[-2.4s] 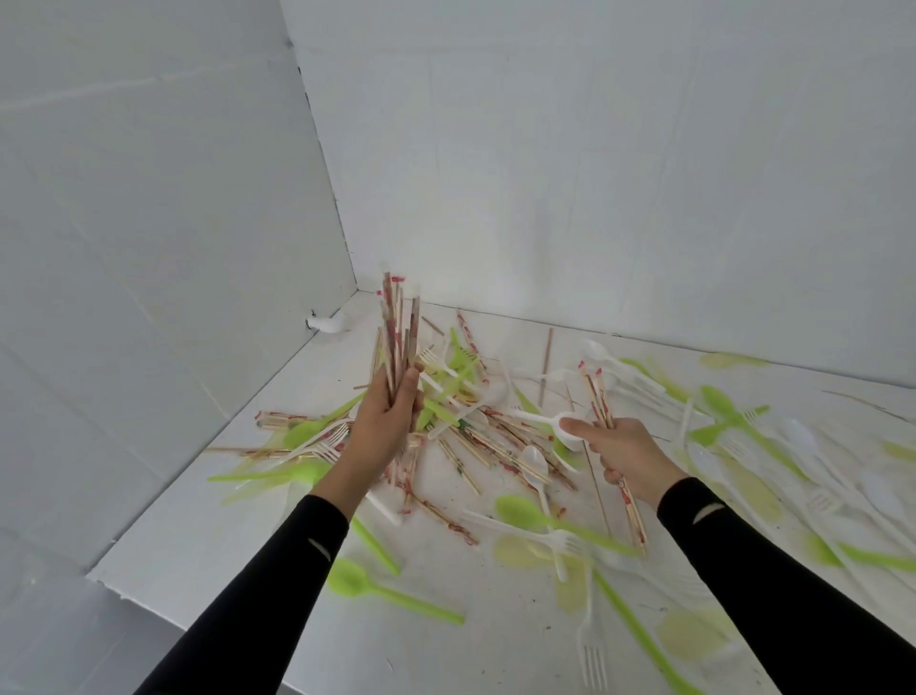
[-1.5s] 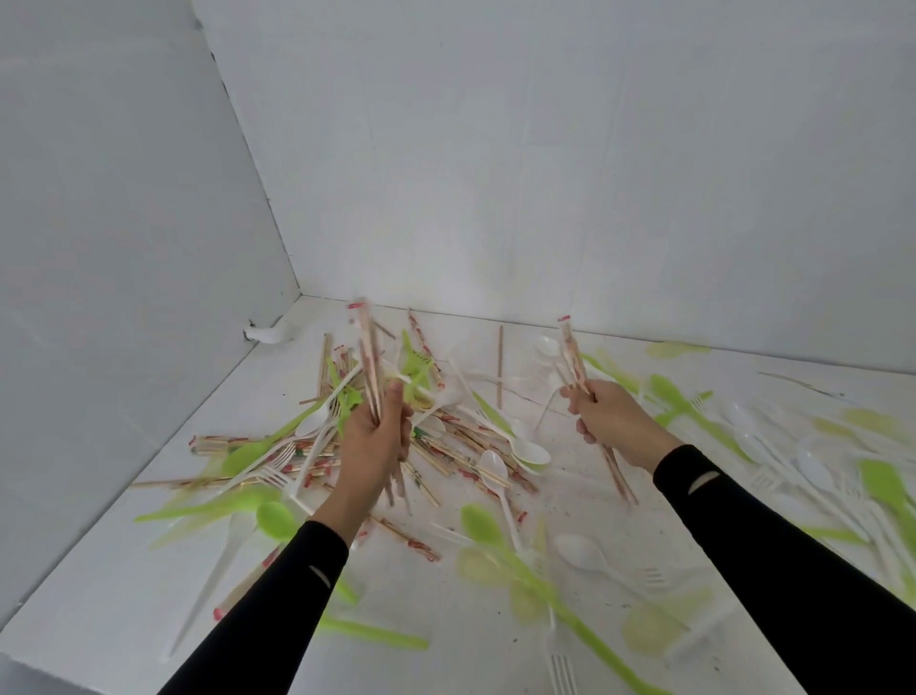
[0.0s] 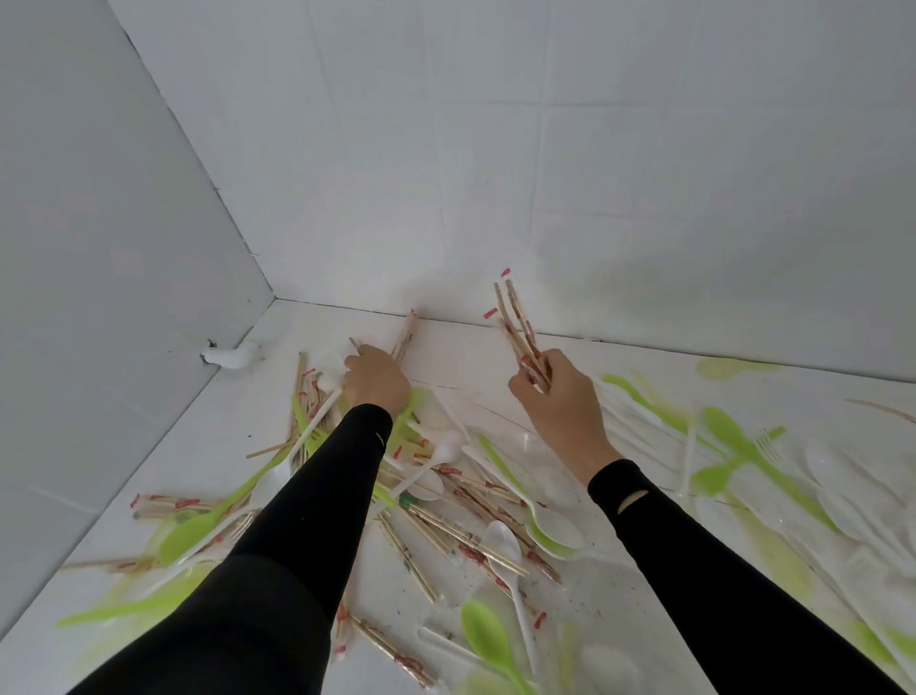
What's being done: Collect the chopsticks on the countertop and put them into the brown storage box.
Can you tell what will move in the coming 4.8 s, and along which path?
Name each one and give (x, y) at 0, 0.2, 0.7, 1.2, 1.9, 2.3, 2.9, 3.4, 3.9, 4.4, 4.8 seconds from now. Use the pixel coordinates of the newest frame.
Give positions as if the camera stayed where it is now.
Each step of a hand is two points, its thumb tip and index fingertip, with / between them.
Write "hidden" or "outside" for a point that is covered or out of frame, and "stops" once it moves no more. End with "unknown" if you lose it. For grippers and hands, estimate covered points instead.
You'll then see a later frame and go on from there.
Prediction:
bundle of wrapped chopsticks: (394, 361) (395, 368) (378, 379) (404, 400) (374, 348) (338, 407) (460, 551) (466, 449) (868, 608) outside outside
bundle of wrapped chopsticks: (527, 348) (517, 384) (495, 502) (525, 503) (540, 518) (539, 517) (654, 473) (724, 542) outside hidden hidden
left hand: (387, 375)/(354, 351) (411, 389)/(391, 392) (376, 411)/(369, 399) (387, 395)/(406, 400) (381, 364)/(384, 367) (373, 425)/(383, 417) (457, 555)/(459, 539) (495, 457)/(500, 454) outside outside outside
right hand: (517, 376)/(529, 384) (516, 407)/(517, 422) (489, 502)/(503, 502) (498, 501)/(512, 484) (523, 513)/(530, 509) (551, 531)/(558, 523) (631, 473)/(624, 484) (695, 531)/(684, 538) outside unknown

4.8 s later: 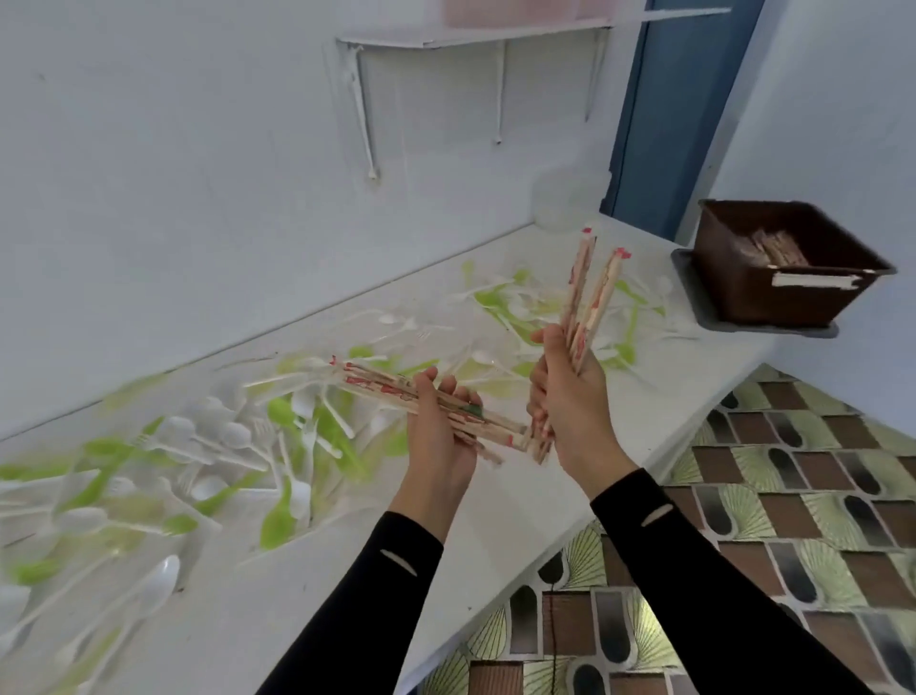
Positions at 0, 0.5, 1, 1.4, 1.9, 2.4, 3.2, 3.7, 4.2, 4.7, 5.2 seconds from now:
bundle of wrapped chopsticks: (429, 404) (617, 343) (744, 243) (764, 167) (759, 227) (751, 233) (753, 245) (753, 245) hidden hidden hidden
bundle of wrapped chopsticks: (572, 348) (740, 326) (840, 255) (881, 172) (805, 238) (790, 240) (784, 246) (784, 246) hidden hidden hidden
left hand: (424, 372)/(443, 374) (626, 321)/(642, 338) (753, 229)/(765, 231) (782, 169)/(787, 173) (787, 249)/(782, 244) (771, 258)/(761, 230) (769, 208)/(785, 183) (478, 377)/(499, 364) (119, 662)/(153, 617) outside outside
right hand: (551, 328)/(535, 345) (711, 328)/(685, 338) (841, 237)/(808, 247) (880, 157)/(853, 170) (796, 236)/(795, 251) (785, 247)/(789, 248) (790, 221)/(775, 220) (551, 351)/(537, 351) (233, 553)/(212, 567) outside outside

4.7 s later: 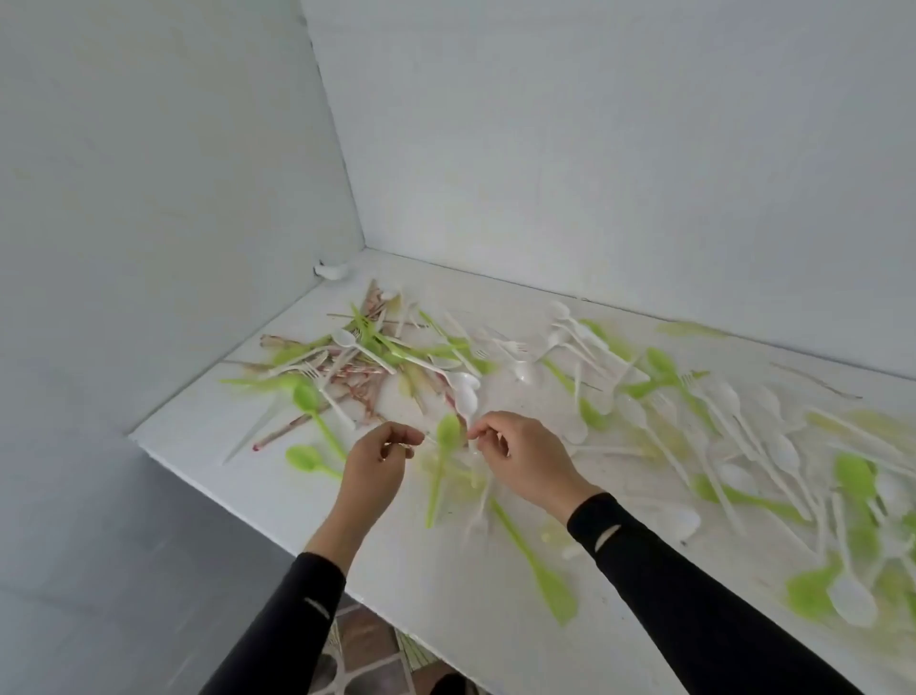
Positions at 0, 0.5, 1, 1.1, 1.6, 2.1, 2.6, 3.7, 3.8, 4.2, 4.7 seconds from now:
bundle of red and green wrapped chopsticks: hidden (349, 290) (356, 280) (359, 280) (340, 252) (347, 267) (353, 287) (255, 215) (265, 232) (241, 232) (327, 330)
small bundle of wooden chopsticks: hidden hidden hidden (392, 319) (423, 305) (413, 309) (395, 316) (382, 304) (382, 301) (390, 322) (423, 298)
left hand: (389, 455)/(418, 443) (321, 372)/(334, 368) (361, 301)/(368, 296) (374, 308)/(371, 301) (350, 253)/(359, 263) (356, 284)/(354, 293) (372, 314)/(359, 318) (271, 228)/(283, 225) (278, 246)/(291, 241) (269, 235)/(281, 251) (340, 353)/(337, 350)
right hand: (484, 436)/(468, 439) (405, 369)/(394, 371) (397, 326)/(384, 311) (396, 320)/(392, 308) (440, 315)/(432, 310) (424, 323)/(417, 322) (405, 327)/(406, 322) (385, 306)/(391, 316) (382, 299)/(391, 309) (384, 329)/(397, 331) (426, 305)/(430, 309)

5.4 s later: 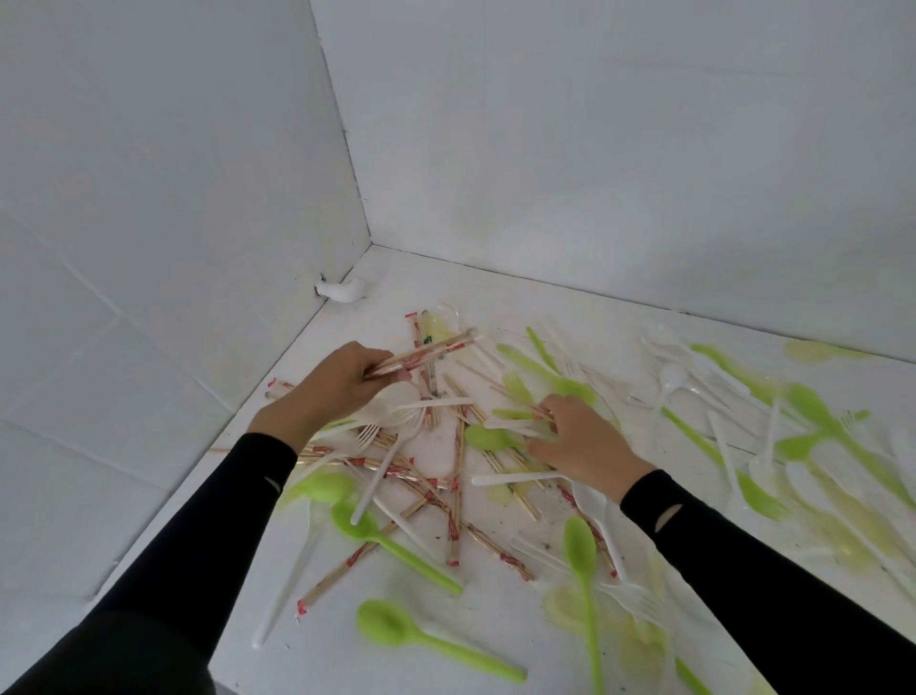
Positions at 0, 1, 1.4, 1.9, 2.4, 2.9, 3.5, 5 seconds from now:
bundle of red and green wrapped chopsticks: (394, 365) (431, 336) (406, 278) (375, 268) (480, 366) (409, 322) (407, 390) (245, 456)
small bundle of wooden chopsticks: (530, 410) (562, 415) (573, 339) (565, 308) (567, 375) (499, 390) (496, 433) (450, 456)
left hand: (403, 374)/(396, 385) (439, 349)/(430, 358) (420, 280)/(421, 290) (401, 267)/(413, 279) (508, 369)/(511, 372) (431, 302)/(451, 321) (431, 400)/(420, 425) (287, 451)/(297, 481)
right hand: (525, 435)/(536, 422) (559, 432)/(583, 438) (559, 346)/(564, 370) (543, 303)/(532, 296) (540, 359)/(520, 377) (490, 400)/(504, 399) (485, 460)/(515, 456) (449, 464)/(465, 479)

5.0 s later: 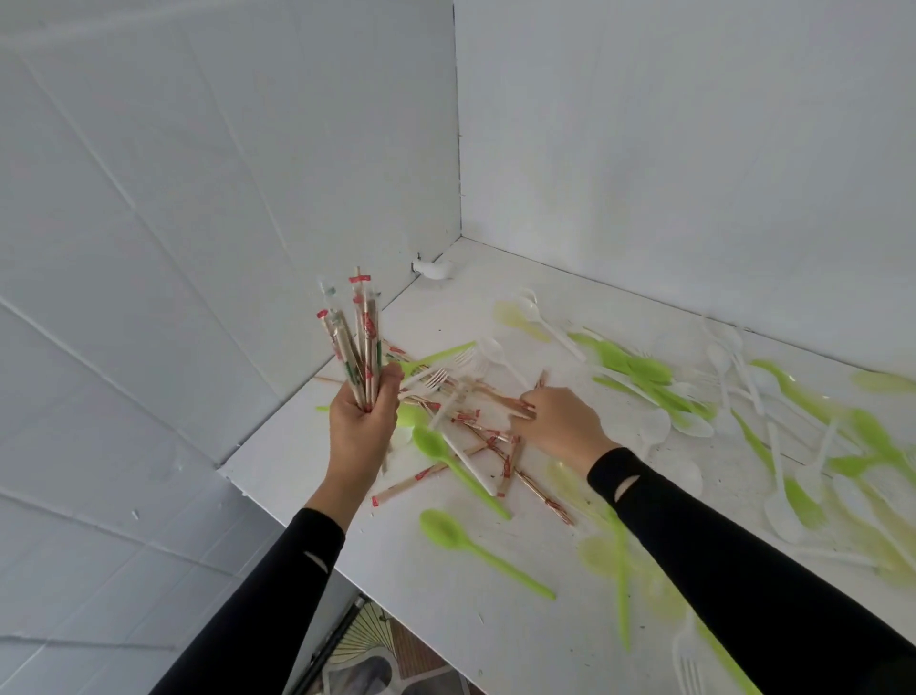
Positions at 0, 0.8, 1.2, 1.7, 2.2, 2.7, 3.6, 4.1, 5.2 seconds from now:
bundle of red and green wrapped chopsticks: (362, 365) (462, 401) (476, 390) (482, 302) (570, 309) outside hidden hidden hidden
small bundle of wooden chopsticks: (515, 407) (531, 452) (562, 449) (548, 444) (786, 362) outside hidden hidden hidden
left hand: (395, 366)/(394, 396) (464, 414)/(470, 416) (476, 400)/(470, 394) (490, 321)/(495, 319) (583, 307)/(588, 328) outside unknown
right hand: (513, 414)/(526, 428) (522, 455)/(525, 444) (561, 450)/(552, 442) (562, 459)/(528, 447) (733, 353)/(717, 348) outside unknown

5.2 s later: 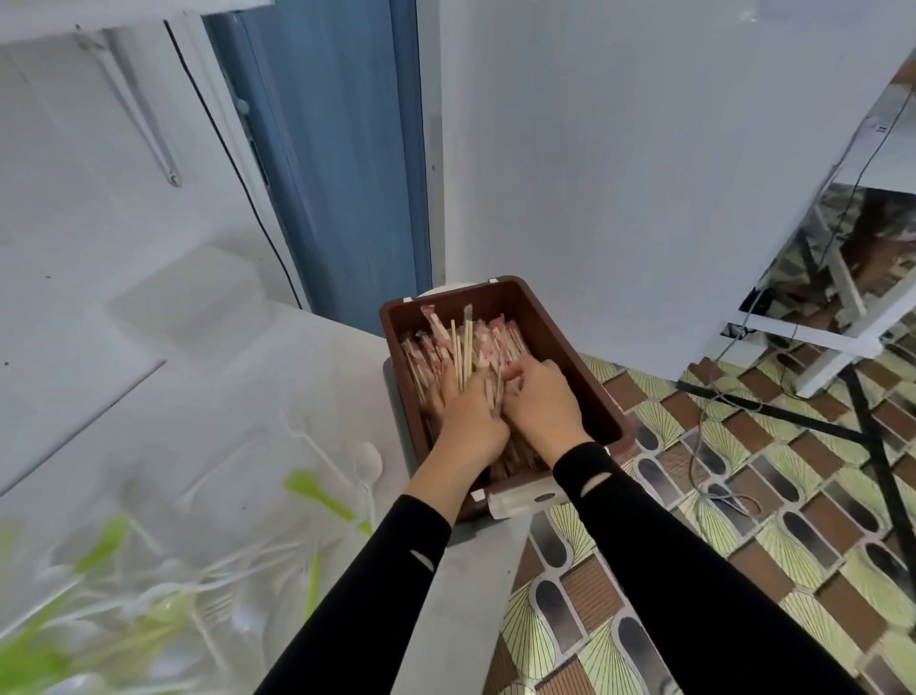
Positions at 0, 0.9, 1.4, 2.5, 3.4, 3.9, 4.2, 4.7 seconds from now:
bundle of red and green wrapped chopsticks: (451, 373) (450, 392) (427, 631) hidden hidden hidden hidden hidden
small bundle of wooden chopsticks: (501, 365) (512, 377) (497, 628) hidden hidden hidden hidden hidden
left hand: (488, 414)/(478, 362) (474, 367)/(473, 334) outside unknown
right hand: (511, 390)/(502, 377) (508, 371)/(493, 365) outside unknown

